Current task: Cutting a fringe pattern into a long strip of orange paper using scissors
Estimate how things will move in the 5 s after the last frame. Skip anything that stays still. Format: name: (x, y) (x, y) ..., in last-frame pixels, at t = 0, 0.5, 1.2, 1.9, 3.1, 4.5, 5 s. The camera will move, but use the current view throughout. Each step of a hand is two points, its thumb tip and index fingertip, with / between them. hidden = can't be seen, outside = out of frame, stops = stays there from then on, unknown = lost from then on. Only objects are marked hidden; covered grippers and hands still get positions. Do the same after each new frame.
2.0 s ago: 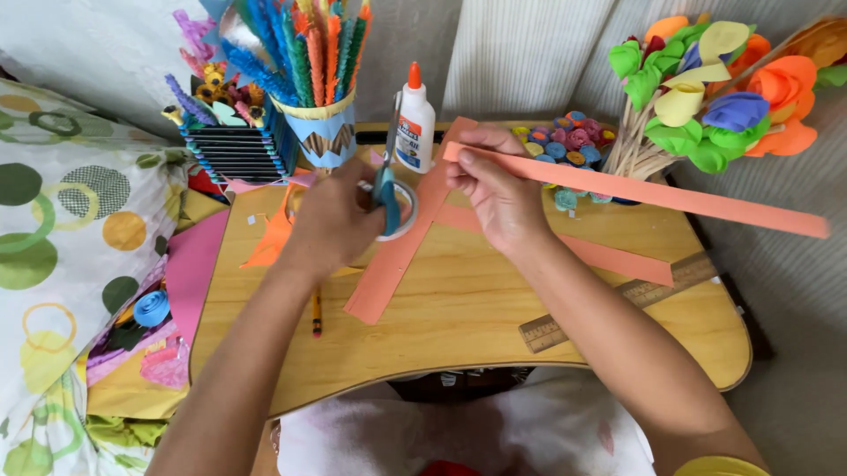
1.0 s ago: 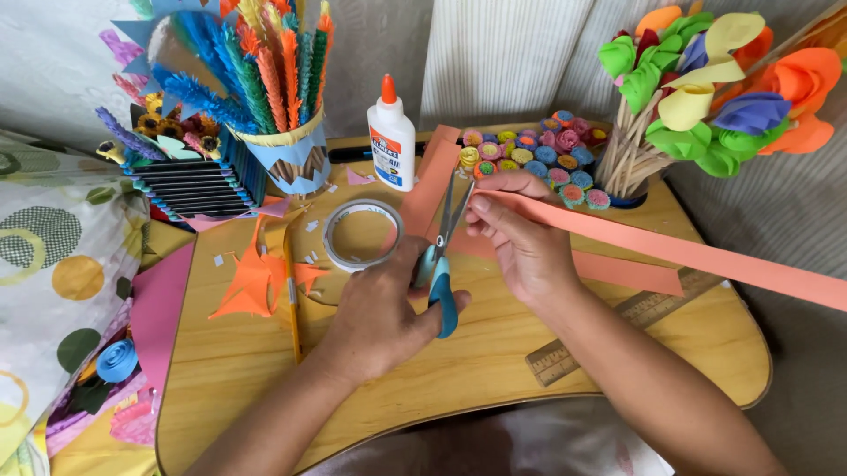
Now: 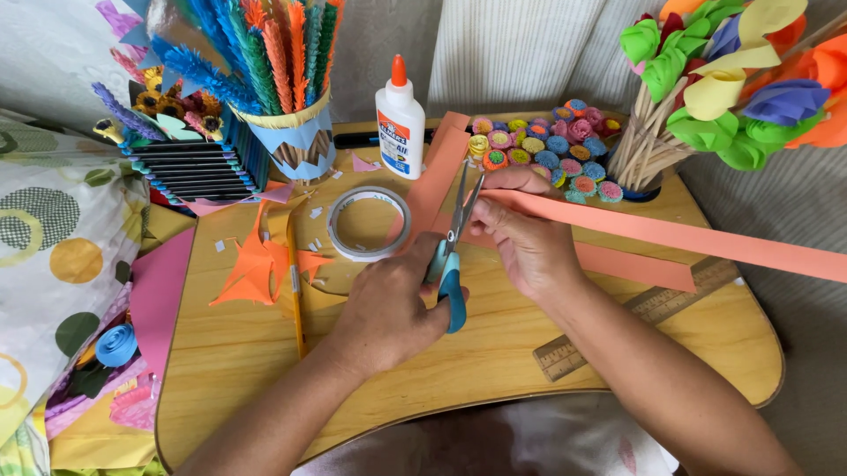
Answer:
left hand: (454, 295)/(447, 259) (447, 298)/(446, 269) (443, 303)/(444, 264) (444, 303)/(448, 268) (448, 303)/(446, 282) (446, 299)/(442, 286) (444, 302)/(437, 291)

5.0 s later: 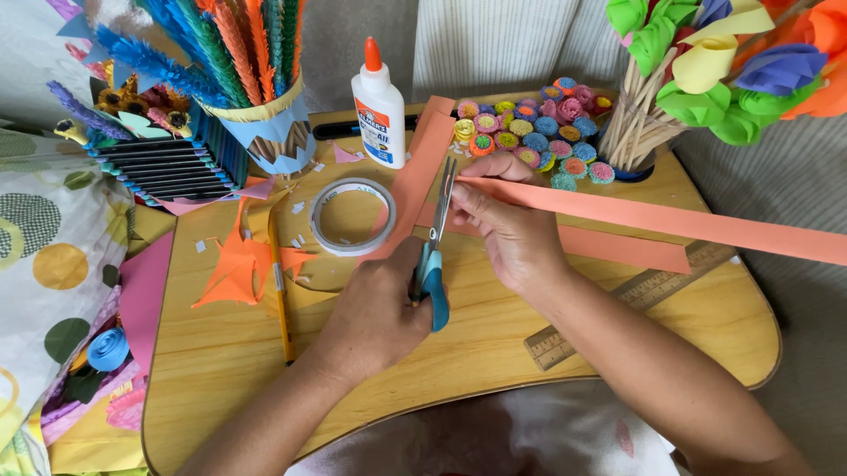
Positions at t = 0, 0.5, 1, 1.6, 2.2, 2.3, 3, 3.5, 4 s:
long orange paper strip: (652, 217) (650, 227) (648, 229) (650, 222) (648, 234) stops

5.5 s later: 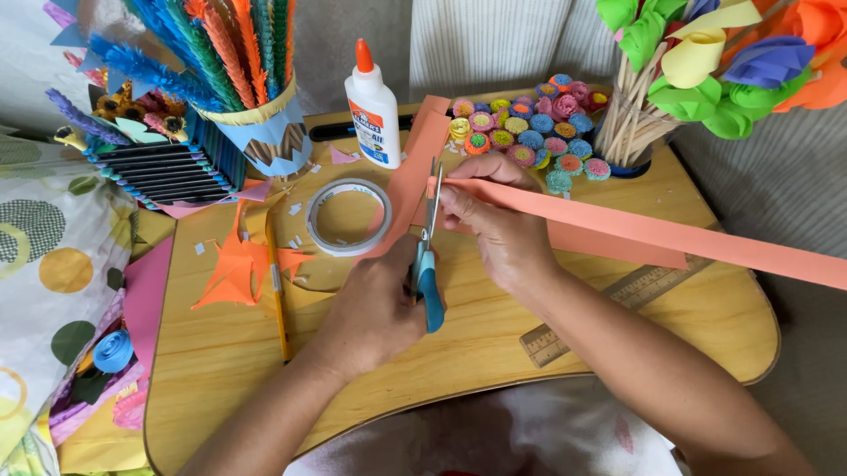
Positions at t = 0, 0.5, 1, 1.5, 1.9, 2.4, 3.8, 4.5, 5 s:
long orange paper strip: (641, 229) (641, 229) (642, 233) (643, 242) stops

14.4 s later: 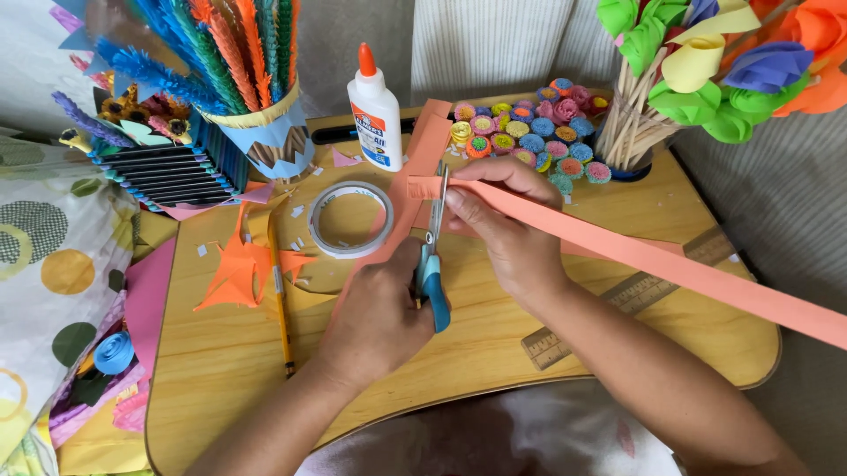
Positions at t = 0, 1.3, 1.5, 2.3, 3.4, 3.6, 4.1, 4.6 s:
left hand: (430, 294)/(430, 273) (438, 296)/(436, 279) (431, 294)/(429, 277) (447, 300)/(438, 285) (439, 302)/(438, 275) (436, 297)/(437, 274) (440, 304)/(439, 276) (440, 304)/(436, 274)

